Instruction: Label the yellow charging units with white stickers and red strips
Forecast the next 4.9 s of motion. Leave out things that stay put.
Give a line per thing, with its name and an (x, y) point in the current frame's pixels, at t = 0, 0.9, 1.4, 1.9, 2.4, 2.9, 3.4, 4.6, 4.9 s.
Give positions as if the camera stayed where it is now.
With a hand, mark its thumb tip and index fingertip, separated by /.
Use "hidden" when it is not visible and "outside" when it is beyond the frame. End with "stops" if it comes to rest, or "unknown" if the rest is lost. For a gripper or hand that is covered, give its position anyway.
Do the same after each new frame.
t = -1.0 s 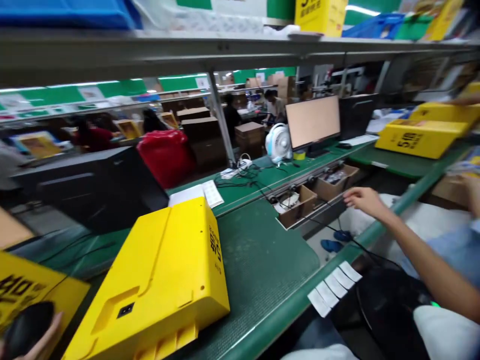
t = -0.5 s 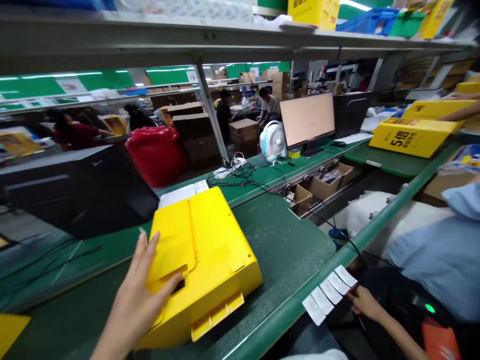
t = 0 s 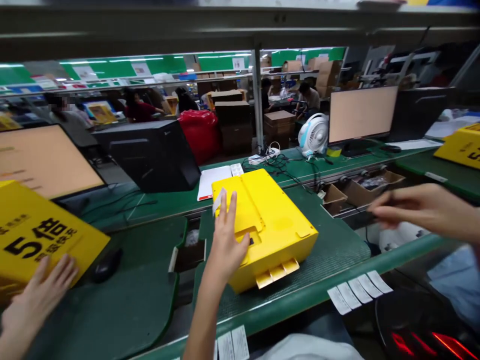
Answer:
yellow charging unit: (261, 226) (268, 220) (253, 224) (254, 225) (261, 224) stops
black power cable: (369, 225) (258, 210) (263, 203) stops
white sticker: (379, 282) (379, 282) (378, 276) (377, 271) (285, 220) stops
left hand: (244, 231)/(236, 192) (238, 244)/(215, 220) (242, 239)/(215, 217) (243, 246)/(209, 221) (238, 250)/(210, 224) (239, 248)/(210, 224) (240, 249)/(206, 226) (239, 250)/(207, 227) unknown
right hand: (355, 218)/(354, 215) (239, 246)/(248, 238) (365, 240)/(368, 234) (385, 275)/(391, 282) (281, 223)/(295, 224) stops

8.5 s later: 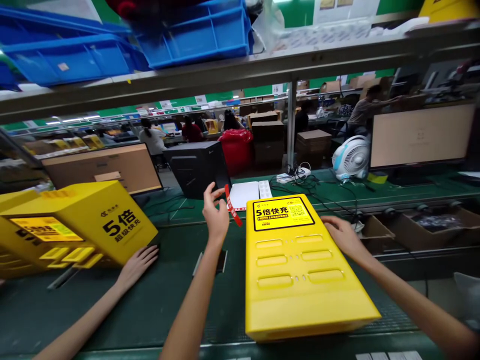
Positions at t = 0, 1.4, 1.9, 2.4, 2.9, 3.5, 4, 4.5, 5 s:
red printed strip: (232, 207) (280, 208) (287, 229) stops
left hand: (227, 200)/(218, 184) (253, 217)/(250, 221) (256, 231)/(256, 239) stops

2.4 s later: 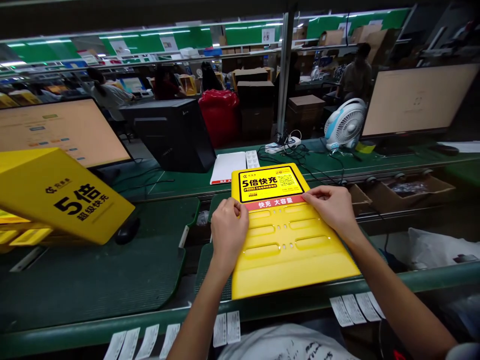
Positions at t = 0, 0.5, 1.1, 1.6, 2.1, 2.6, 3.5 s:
left hand: (240, 206)/(240, 216) (240, 207)/(239, 216) (240, 207)/(241, 215) (240, 207)/(241, 216) (240, 207)/(241, 215) (240, 207)/(241, 214) (251, 207)/(244, 193)
right hand: (304, 195)/(305, 197) (304, 195)/(305, 197) (305, 196)/(305, 199) (305, 196)/(305, 199) (304, 196)/(304, 199) (303, 196)/(303, 199) (306, 197)/(299, 183)

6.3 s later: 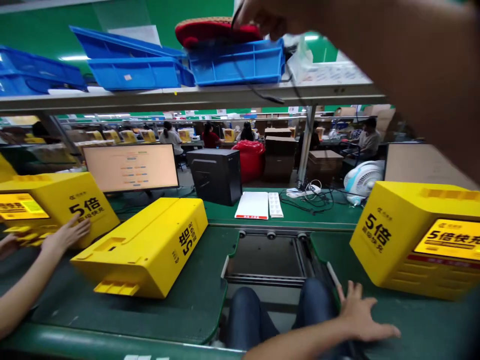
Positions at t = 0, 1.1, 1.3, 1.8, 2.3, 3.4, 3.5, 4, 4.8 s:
yellow charging unit: (420, 240) (472, 227) stops
yellow charging unit: (146, 246) (238, 248) (278, 247) (278, 247) (278, 248) (279, 261) (279, 260) (283, 263) (279, 260)
black power cable: hidden (365, 254) (371, 290) (281, 226) (268, 223) (274, 247) stops
white sticker: outside outside outside outside outside outside outside (323, 277) (312, 281)
red printed strip: (443, 264) hidden hidden hidden hidden outside outside hidden hidden
green conveyor tray: (405, 290) (450, 300) stops
green conveyor tray: (143, 285) (247, 297) (265, 285) stops
left hand: (399, 333)/(372, 296) (323, 269)/(325, 259) (396, 316)/(397, 311) (283, 231)/(281, 232) (260, 244)/(257, 228) (266, 268)/(256, 242) (267, 267)/(257, 242) (264, 271)/(251, 247) (262, 270)/(248, 247)

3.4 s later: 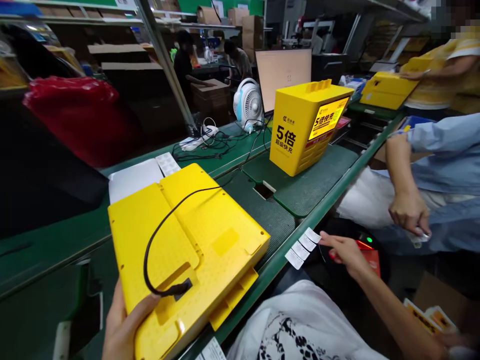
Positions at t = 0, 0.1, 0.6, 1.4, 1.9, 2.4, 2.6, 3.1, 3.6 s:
white sticker: (313, 235) (312, 235) (230, 238) (220, 248) stops
left hand: (167, 281)/(140, 256) (167, 279)/(140, 255) (163, 290)/(138, 265) (161, 290)/(134, 269) stops
right hand: (321, 228)/(321, 236) (315, 235)/(316, 241) (233, 240)/(244, 232) (227, 253)/(232, 244) (229, 256)/(231, 245) (227, 256)/(230, 246) (228, 255)/(231, 247) (226, 253)/(231, 246) (229, 246)/(236, 244)

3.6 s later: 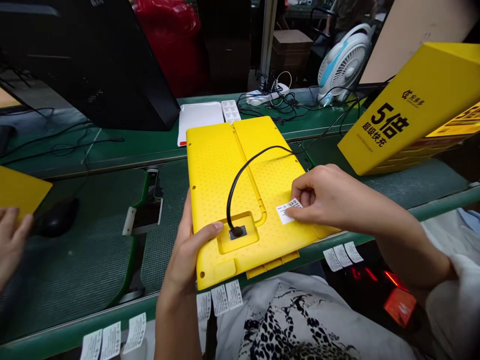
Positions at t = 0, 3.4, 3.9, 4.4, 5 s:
yellow charging unit: (249, 200) (278, 341) stops
red printed strip: hidden (156, 86) (132, 131) (62, 268) hidden
white backing sheet: hidden (135, 60) (117, 147) (79, 322) hidden
left hand: (225, 216)/(197, 187) (137, 115)/(143, 92) unknown

